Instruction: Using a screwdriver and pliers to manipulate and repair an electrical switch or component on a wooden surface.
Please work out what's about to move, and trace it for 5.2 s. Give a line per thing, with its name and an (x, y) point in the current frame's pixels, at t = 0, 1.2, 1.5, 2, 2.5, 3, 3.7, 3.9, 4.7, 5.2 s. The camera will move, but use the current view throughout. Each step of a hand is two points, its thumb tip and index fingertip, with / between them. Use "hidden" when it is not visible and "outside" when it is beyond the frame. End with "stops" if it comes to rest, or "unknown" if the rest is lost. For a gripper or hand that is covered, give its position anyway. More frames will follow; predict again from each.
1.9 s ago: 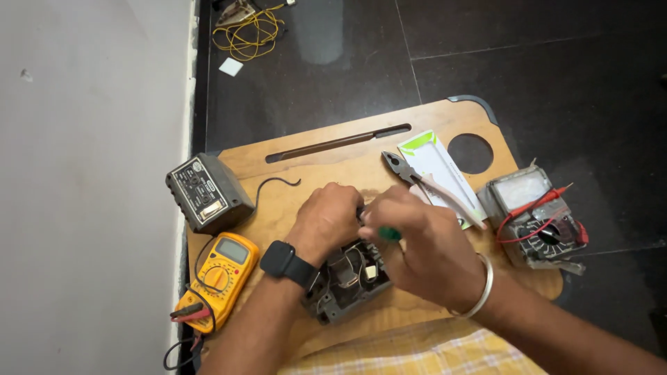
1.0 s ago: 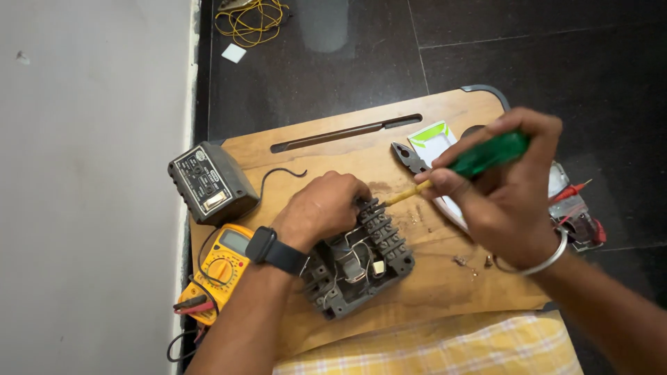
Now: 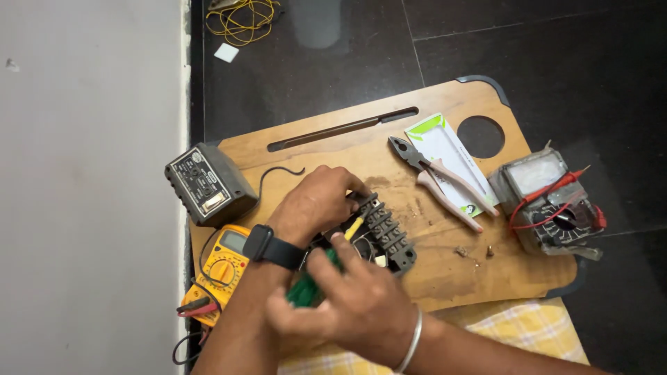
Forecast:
green screwdriver handle: (311, 283) (372, 97) (368, 96) (368, 104) (366, 101) (349, 89) (358, 96) (357, 92) (368, 91) (431, 128)
yellow screwdriver shaft: (353, 228) (336, 141) (334, 140) (333, 144) (332, 142) (320, 137) (327, 139) (326, 137) (357, 151) (379, 162)
pink-handled pliers: (429, 175) (442, 170) (417, 185) (416, 174) (398, 163) (384, 158) (486, 203) (494, 189) (428, 172) (425, 171)
open grey electrical unit with terminals: (373, 240) (347, 255) stops
small square metal terminal plate: hidden hidden hidden hidden hidden (365, 208) (477, 253) (482, 254) stops
left hand: (353, 208)/(365, 193) (352, 139)/(344, 145) (350, 137)/(342, 143) (348, 143)/(341, 147) (346, 141)/(339, 144) (338, 134)/(332, 139) (343, 136)/(335, 141) (341, 133)/(334, 140) (350, 128)/(342, 140) (389, 163)/(392, 158)
right hand: (299, 295)/(276, 296) (446, 198)/(444, 192) (456, 191)/(455, 164) (465, 153)/(438, 120) (426, 117)/(392, 117) (400, 106)/(366, 119) (523, 161)/(463, 177) (533, 135)/(467, 159) (422, 167)/(445, 148) (418, 139)/(412, 128)

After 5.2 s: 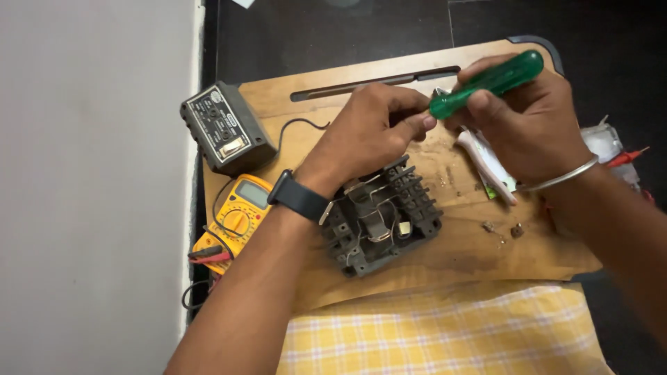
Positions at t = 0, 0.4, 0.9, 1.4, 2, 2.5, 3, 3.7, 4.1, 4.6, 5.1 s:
green screwdriver handle: (488, 83) (530, 50) (519, 53) (495, 127) (514, 91) (504, 88) (486, 106) (450, 110) (547, 85) (446, 85) (456, 102)
yellow screwdriver shaft: (422, 118) (440, 130) (438, 127) (424, 152) (432, 147) (435, 140) (430, 149) (410, 155) (447, 152) (400, 152) (385, 157)
open grey electrical unit with terminals: (379, 217) (379, 217) (378, 211) (378, 209) (380, 215) (375, 213) (375, 213) (388, 218) (390, 219) (393, 220) (393, 224)
left hand: (432, 120)/(433, 117) (381, 86)/(377, 89) (364, 159)/(371, 154) (370, 162)/(377, 161) (377, 163)/(384, 159) (421, 152)/(435, 141) (430, 166)/(425, 152) (374, 174)/(381, 167) (380, 162)/(388, 158) (381, 164)/(389, 159) (384, 185)/(393, 166)
right hand: (475, 91)/(466, 82) (514, 70)/(511, 54) (481, 73)/(491, 57) (455, 153)/(456, 126) (464, 111)/(478, 87) (444, 112)/(487, 73) (434, 137)/(466, 91) (484, 57)/(438, 127) (567, 68)/(509, 107) (471, 36)/(447, 102) (428, 83)/(430, 140)

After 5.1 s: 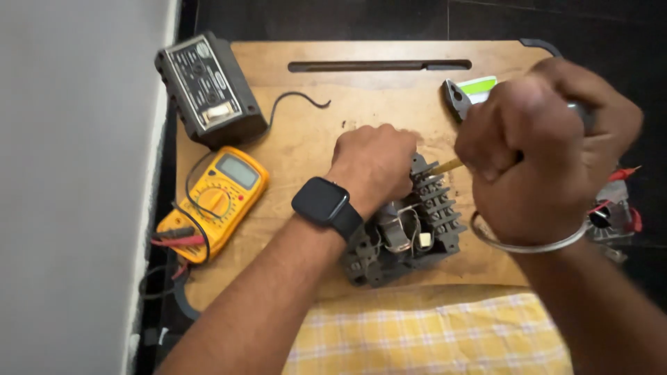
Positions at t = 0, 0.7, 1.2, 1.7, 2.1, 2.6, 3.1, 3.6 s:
green screwdriver handle: (571, 117) (593, 105) (566, 96) (557, 93) (540, 104) (561, 88) (560, 102) (558, 144)
yellow screwdriver shaft: (445, 167) (464, 151) (485, 132) (493, 125) (487, 133) (498, 126) (475, 126) (455, 153)
open grey electrical unit with terminals: (402, 223) (407, 211) (406, 206) (398, 203) (401, 204) (401, 205) (407, 201) (407, 203)
left hand: (394, 175)/(406, 155) (395, 165)/(400, 160) (395, 163)/(400, 155) (394, 156)/(397, 153) (398, 155)/(397, 151) (399, 155)/(398, 150) (400, 153)/(401, 145) (404, 153)/(399, 146)
right hand: (548, 84)/(504, 153) (544, 97)/(562, 127) unknown

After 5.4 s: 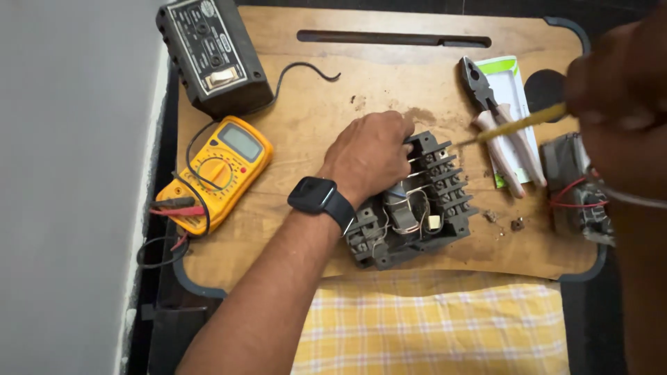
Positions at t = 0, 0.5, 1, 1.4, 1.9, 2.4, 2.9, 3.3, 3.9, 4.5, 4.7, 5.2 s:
green screwdriver handle: hidden hidden hidden (560, 135) (556, 126) (540, 50) (498, 115) (436, 94) (423, 51) (426, 53) (412, 79) (412, 78)
yellow screwdriver shaft: (516, 125) hidden hidden hidden hidden outside (396, 61) (366, 45) hidden hidden hidden hidden
pink-handled pliers: (493, 115) (493, 115) (493, 115) (493, 115) (493, 115) (493, 115) (493, 115) (475, 124) (470, 136) (486, 134) (457, 150) (556, 169)
open grey electrical unit with terminals: (409, 202) (407, 199) (447, 227) stops
left hand: (406, 150)/(402, 143) (407, 148)/(402, 141) (461, 144)/(481, 105) (511, 171)/(514, 151) (502, 134)/(505, 127) (470, 71)/(465, 15) outside/(365, 84) outside/(341, 75) (384, 33)/(362, 78) (362, 22)/(346, 79) (375, 20)/(360, 74) outside/(353, 70)

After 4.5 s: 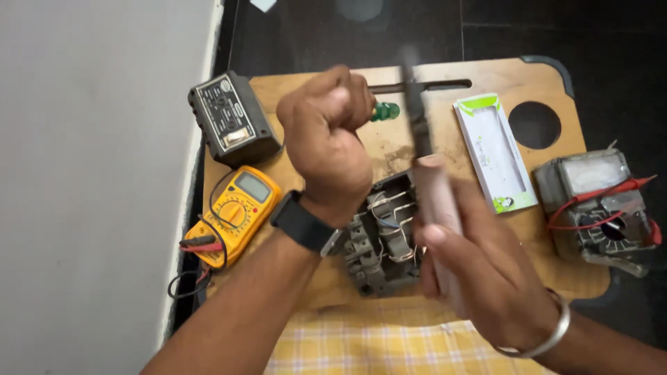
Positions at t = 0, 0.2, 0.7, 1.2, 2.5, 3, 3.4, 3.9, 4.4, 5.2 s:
green screwdriver handle: (385, 110) (377, 130) (373, 130) (357, 129) (426, 150) (426, 163) (502, 120) (496, 130) (470, 144) (505, 139)
yellow screwdriver shaft: hidden hidden hidden hidden (354, 121) (330, 61) (400, 105) (405, 119) (418, 134) (419, 134)
pink-handled pliers: (427, 167) (413, 181) (467, 187) (416, 186) (479, 140) (486, 156) stops
left hand: (331, 96)/(329, 134) (342, 93)/(339, 130) (333, 78)/(332, 128) (304, 60)/(320, 116) (260, 60)/(279, 106) (335, 62)/(357, 61) (392, 116)/(397, 105) (395, 127)/(397, 119) (403, 163)/(413, 139) (372, 144)/(378, 152)
right hand: (431, 230)/(419, 194) (422, 213)/(418, 193) (430, 231)/(422, 197) (423, 231)/(413, 224) (463, 157)/(484, 125) (426, 176)/(432, 185) (487, 134)/(486, 111) (484, 143)/(482, 125) (465, 165)/(464, 135) (493, 154)/(491, 131)

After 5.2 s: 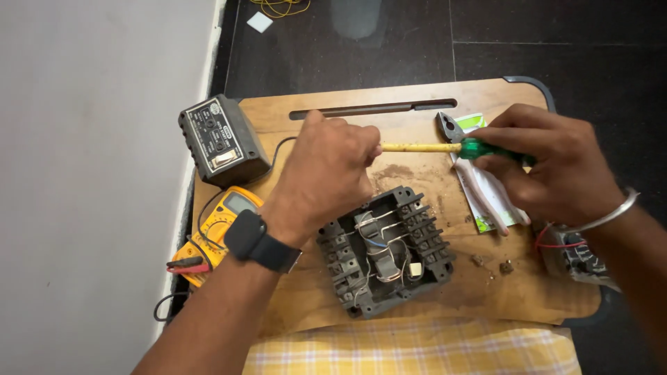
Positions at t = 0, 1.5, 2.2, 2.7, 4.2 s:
green screwdriver handle: (488, 150) (528, 115) (515, 138) (505, 152) (493, 175)
yellow screwdriver shaft: (404, 147) (447, 179) (431, 189) (423, 195) (411, 204)
open grey electrical unit with terminals: (386, 252) (392, 251) (391, 252) (398, 252) (402, 244)
left hand: (360, 157)/(365, 164) (377, 197)/(386, 193) (374, 192)/(390, 186) (376, 212)/(383, 198) (429, 302)/(378, 195)
right hand: (476, 164)/(473, 142) (507, 133)/(506, 106) (485, 163)/(483, 137) (549, 106)/(485, 180) (485, 134)/(490, 187)

